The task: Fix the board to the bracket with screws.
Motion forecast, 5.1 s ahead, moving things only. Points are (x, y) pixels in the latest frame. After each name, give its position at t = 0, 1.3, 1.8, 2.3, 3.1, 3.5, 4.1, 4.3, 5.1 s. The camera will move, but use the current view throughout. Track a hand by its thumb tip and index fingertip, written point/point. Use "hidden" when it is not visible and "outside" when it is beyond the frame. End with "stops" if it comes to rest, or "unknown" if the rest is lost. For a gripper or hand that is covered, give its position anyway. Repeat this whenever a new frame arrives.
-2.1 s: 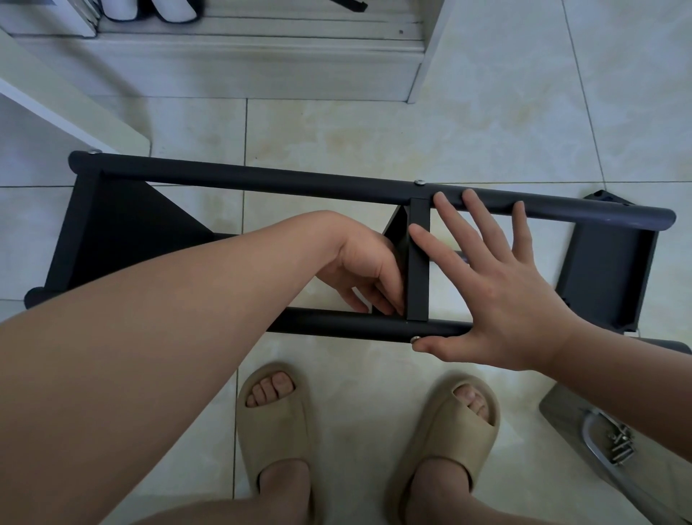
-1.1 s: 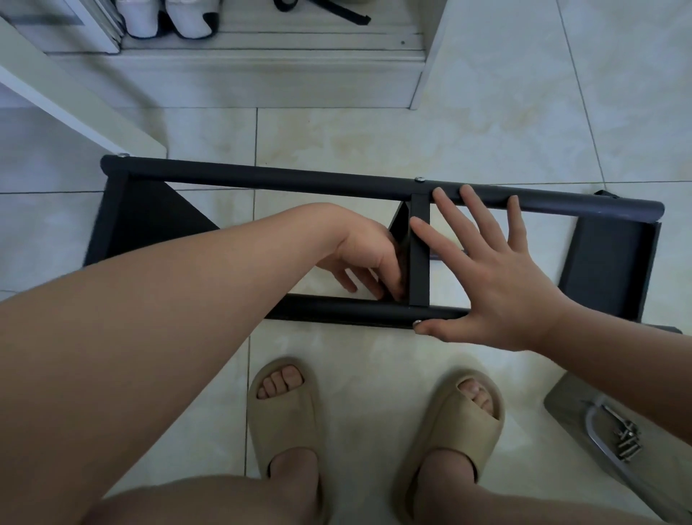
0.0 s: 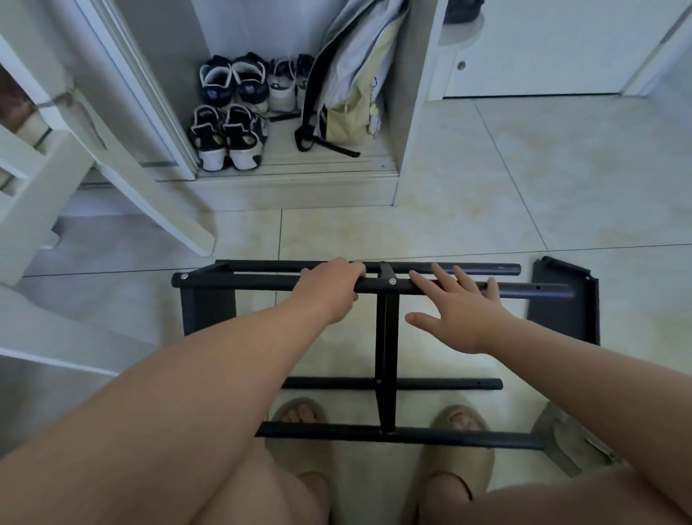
black metal shelf rack: (386, 336) (371, 286) stops
left hand: (354, 290)/(359, 280) (407, 273)/(407, 243) (547, 374)/(558, 340) (563, 453)/(561, 438) (565, 447)/(551, 435) (564, 448)/(551, 434) (568, 448)/(555, 436) (567, 449)/(555, 437) (466, 336)/(472, 319)
right hand: (407, 312)/(411, 270) (438, 271)/(443, 244) (607, 402)/(607, 370) (616, 471)/(605, 456) (629, 486)/(611, 473) (622, 484)/(611, 480) (621, 482)/(611, 484) (615, 487)/(611, 485) (531, 347)/(540, 350)

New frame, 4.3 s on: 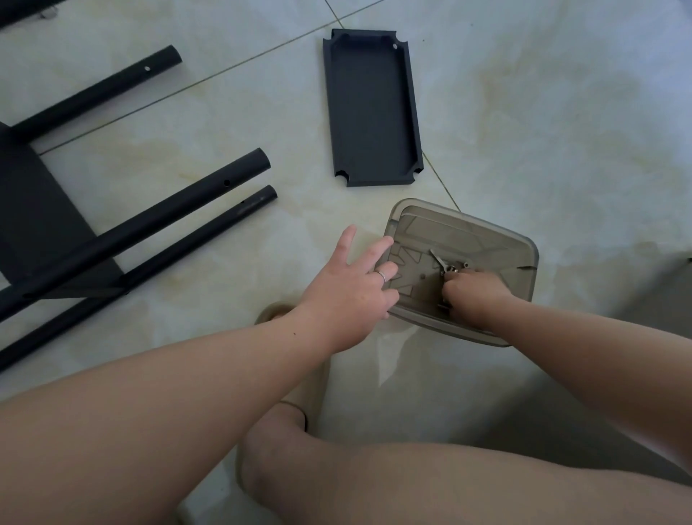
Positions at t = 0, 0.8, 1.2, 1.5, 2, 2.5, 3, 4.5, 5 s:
black metal shelf rack: (38, 212) (38, 212) (38, 212) (38, 212) (19, 190) stops
silver screw: hidden (266, 214) outside outside outside (16, 301) (21, 300) (23, 300) (15, 302)
left hand: (386, 307)/(375, 295) (136, 250)/(152, 206) outside outside outside/(41, 274) (21, 251)/(33, 288) (14, 250)/(36, 289) (14, 252)/(33, 290) (14, 252)/(32, 283)
right hand: (454, 299)/(452, 296) (269, 211)/(279, 213) outside outside (31, 303)/(2, 305) (42, 311)/(24, 312) (39, 311)/(24, 312) (40, 299)/(22, 305) (38, 298)/(12, 308)

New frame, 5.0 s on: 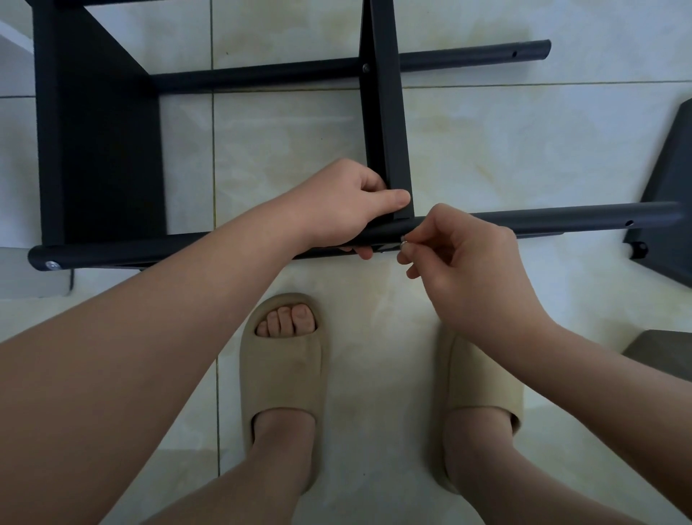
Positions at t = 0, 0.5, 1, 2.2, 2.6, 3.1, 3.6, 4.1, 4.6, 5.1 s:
right hand: (413, 246)/(413, 250) (410, 247)/(416, 251) (407, 246)/(422, 249) (405, 246)/(407, 236) (393, 236)/(424, 240) (400, 228)/(427, 239) (403, 227)/(431, 240) (398, 226)/(429, 240) (404, 232)/(426, 236) (402, 239)/(417, 239)

